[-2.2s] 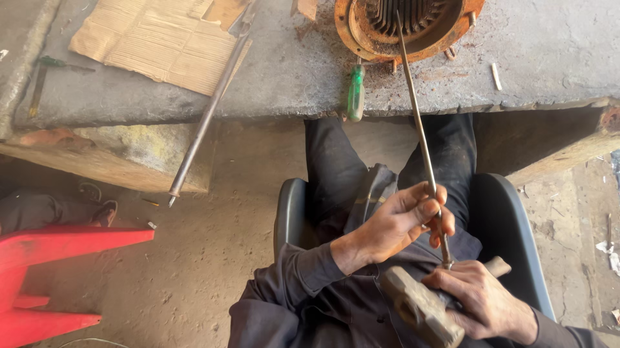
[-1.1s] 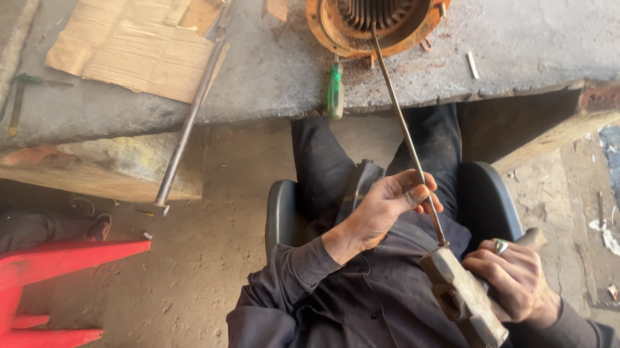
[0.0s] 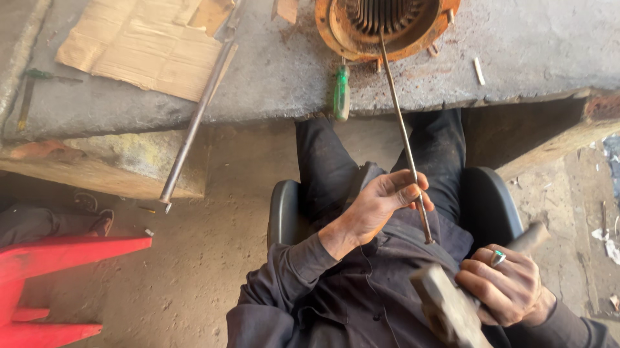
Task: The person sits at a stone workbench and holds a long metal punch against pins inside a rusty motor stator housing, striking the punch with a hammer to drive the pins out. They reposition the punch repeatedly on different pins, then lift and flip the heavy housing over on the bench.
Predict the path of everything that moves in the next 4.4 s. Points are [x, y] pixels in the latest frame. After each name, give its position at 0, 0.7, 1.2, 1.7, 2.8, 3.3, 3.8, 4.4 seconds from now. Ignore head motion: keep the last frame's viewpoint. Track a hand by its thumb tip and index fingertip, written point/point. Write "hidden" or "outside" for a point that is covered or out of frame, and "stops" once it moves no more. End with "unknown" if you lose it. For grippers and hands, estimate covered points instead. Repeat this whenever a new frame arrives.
long thin metal punch: [403, 135] [398, 130] [395, 120] [393, 116] [382, 111] [382, 105] [378, 98] [369, 143]
hammer with wooden handle: [461, 302] [446, 293] [437, 258] [441, 270] [411, 218] [415, 248] [403, 235] [393, 212]
left hand: [416, 190]/[427, 192] [405, 182]/[417, 185] [401, 167]/[413, 172] [396, 159]/[410, 164] [376, 139]/[392, 142] [380, 138]/[394, 142] [374, 124]/[388, 128] [363, 215]/[368, 229]
right hand: [459, 292]/[461, 270] [446, 282]/[446, 265] [437, 264]/[440, 240] [439, 263]/[440, 243] [413, 235]/[419, 210] [413, 251]/[416, 223] [402, 238]/[408, 217] [392, 217]/[400, 210]

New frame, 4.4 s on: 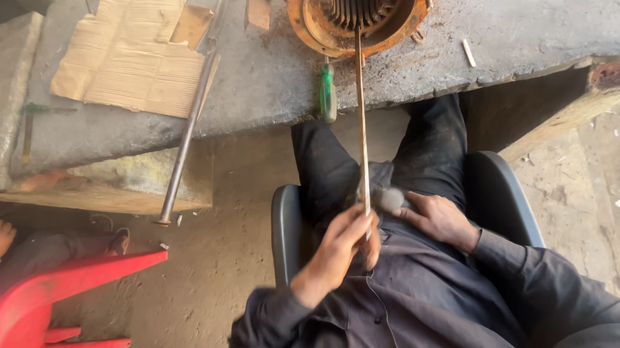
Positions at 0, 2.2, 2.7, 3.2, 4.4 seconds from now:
long thin metal punch: [363, 140] hidden outside hidden hidden
hammer with wooden handle: [399, 205] [411, 181] [413, 180] outside outside
right hand: [398, 211]/[406, 202] [410, 178]/[417, 200] [413, 184]/[416, 193] [618, 133]/outside outside

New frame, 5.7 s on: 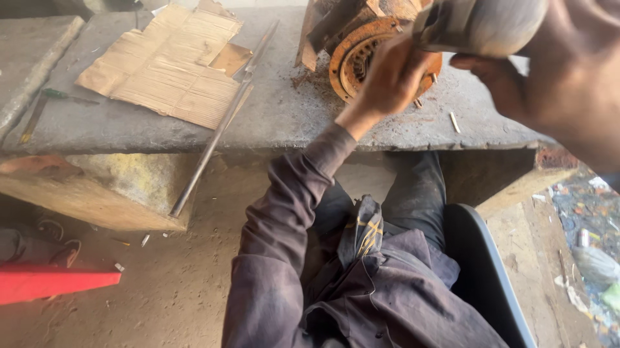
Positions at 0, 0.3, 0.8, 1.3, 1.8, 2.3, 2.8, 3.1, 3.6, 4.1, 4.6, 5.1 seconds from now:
long thin metal punch: hidden hidden hidden [406, 82] [336, 67] [361, 38] [375, 107] [337, 181] [300, 155] [404, 59] [404, 65] [403, 69]
hammer with wooden handle: [484, 29] [468, 38] [465, 41] [532, 111] [413, 232] [401, 234] [398, 235] [397, 238] [402, 235] [401, 236] [421, 211] outside
left hand: [426, 43]/[443, 35] [424, 52]/[431, 55] [424, 69]/[427, 70] [416, 85]/[411, 89] [286, 76]/[302, 65] [332, 32]/outside [336, 149]/[347, 138] [303, 279]/[311, 251] [190, 247]/[240, 208] [356, 47]/[384, 49] [418, 20]/[429, 45] [507, 11]/outside
right hand: [452, 67]/[467, 18] [442, 78]/[460, 27] [438, 77]/[460, 29] [508, 141]/[495, 116] [411, 230]/[412, 247] [395, 242]/[403, 248] [393, 244]/[399, 249] [390, 246]/[394, 249] [395, 242]/[406, 249] [395, 245]/[406, 252] [425, 219]/[428, 234] [545, 44]/[555, 48]

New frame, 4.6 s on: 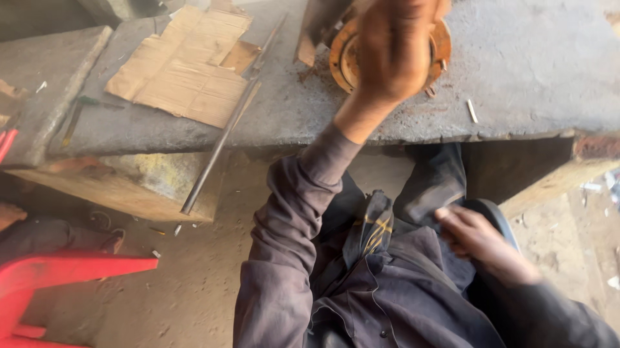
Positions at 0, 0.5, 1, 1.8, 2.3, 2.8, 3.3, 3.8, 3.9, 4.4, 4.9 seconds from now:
long thin metal punch: [393, 57] [398, 60] outside [450, 14] [454, 18] [455, 42] [438, 82] [438, 80] [437, 78] [434, 76] [423, 73]
hammer with wooden handle: [438, 206] outside outside [587, 21] [612, 10] outside outside [615, 241] [613, 254] [596, 240] [584, 205]
left hand: [405, 6]/[427, 31] outside [471, 9]/outside [476, 15]/outside [479, 19]/[500, 2] [470, 46]/[473, 49] [508, 122]/[498, 119] [506, 124]/[501, 117] [505, 123]/[496, 116] [502, 116]/[487, 112] [479, 102]/[471, 104]
right hand: [442, 215]/[446, 231] [563, 20]/[579, 23] [570, 36]/[586, 37] [568, 24]/[584, 21] [573, 18]/[589, 11] [612, 93]/[610, 75] [558, 172]/[562, 151] [609, 213]/[616, 188] [619, 242]/outside [615, 238]/outside [585, 200]/[592, 177]

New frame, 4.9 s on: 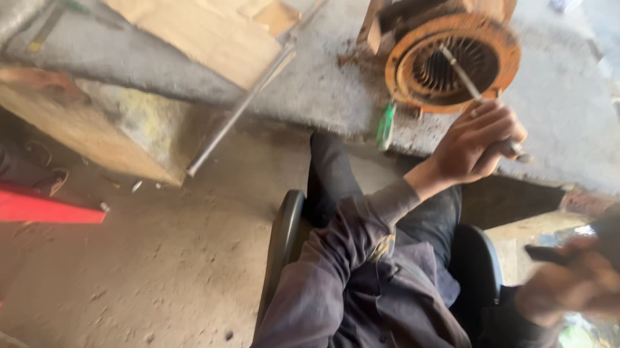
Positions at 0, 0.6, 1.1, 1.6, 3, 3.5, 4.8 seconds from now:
long thin metal punch: [477, 97] [472, 91] [472, 76] [463, 84] [441, 132] [439, 125] [435, 203]
hammer with wooden handle: [586, 256] [582, 274] [583, 203] [550, 188] [424, 221] [424, 214] [423, 213]
left hand: [526, 140]/[512, 139] [512, 130]/[500, 132] [506, 112]/[495, 112] [497, 123]/[486, 123] [455, 179]/[457, 184] [456, 182]/[451, 175] [468, 265]/[462, 259]
right hand: [593, 253]/[596, 233] [597, 279]/[605, 255] [574, 205]/[570, 187] [542, 180]/[533, 179] [415, 211]/[413, 216] [414, 212]/[416, 220] [426, 218]/[416, 222]

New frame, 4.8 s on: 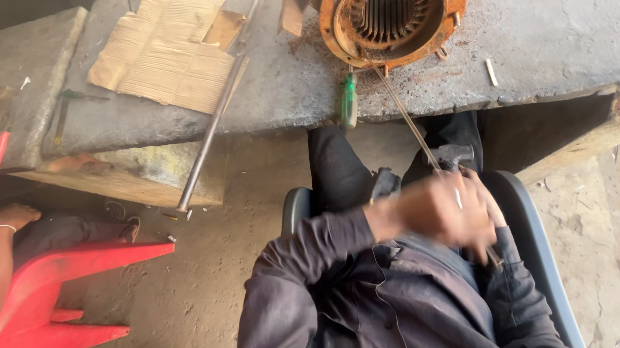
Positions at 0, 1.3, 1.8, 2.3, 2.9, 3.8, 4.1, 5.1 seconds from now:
long thin metal punch: [433, 161] [457, 128] [435, 109] [433, 127] [396, 103] [385, 150] [382, 154] [395, 163]
hammer with wooden handle: [452, 164] [465, 223] [461, 204] [467, 232] [453, 167] stops
left hand: [486, 220]/[480, 215] [514, 227]/[500, 182] [485, 172]/[470, 157] [473, 207]/[464, 176] [428, 156]/[425, 143] [413, 229]/[400, 232] [409, 244]/[403, 241] [424, 244]/[411, 244]
right hand: [456, 169]/[447, 176] [512, 162]/[486, 155] [451, 165]/[453, 169] [488, 151]/[465, 155] [439, 172]/[443, 176] stops

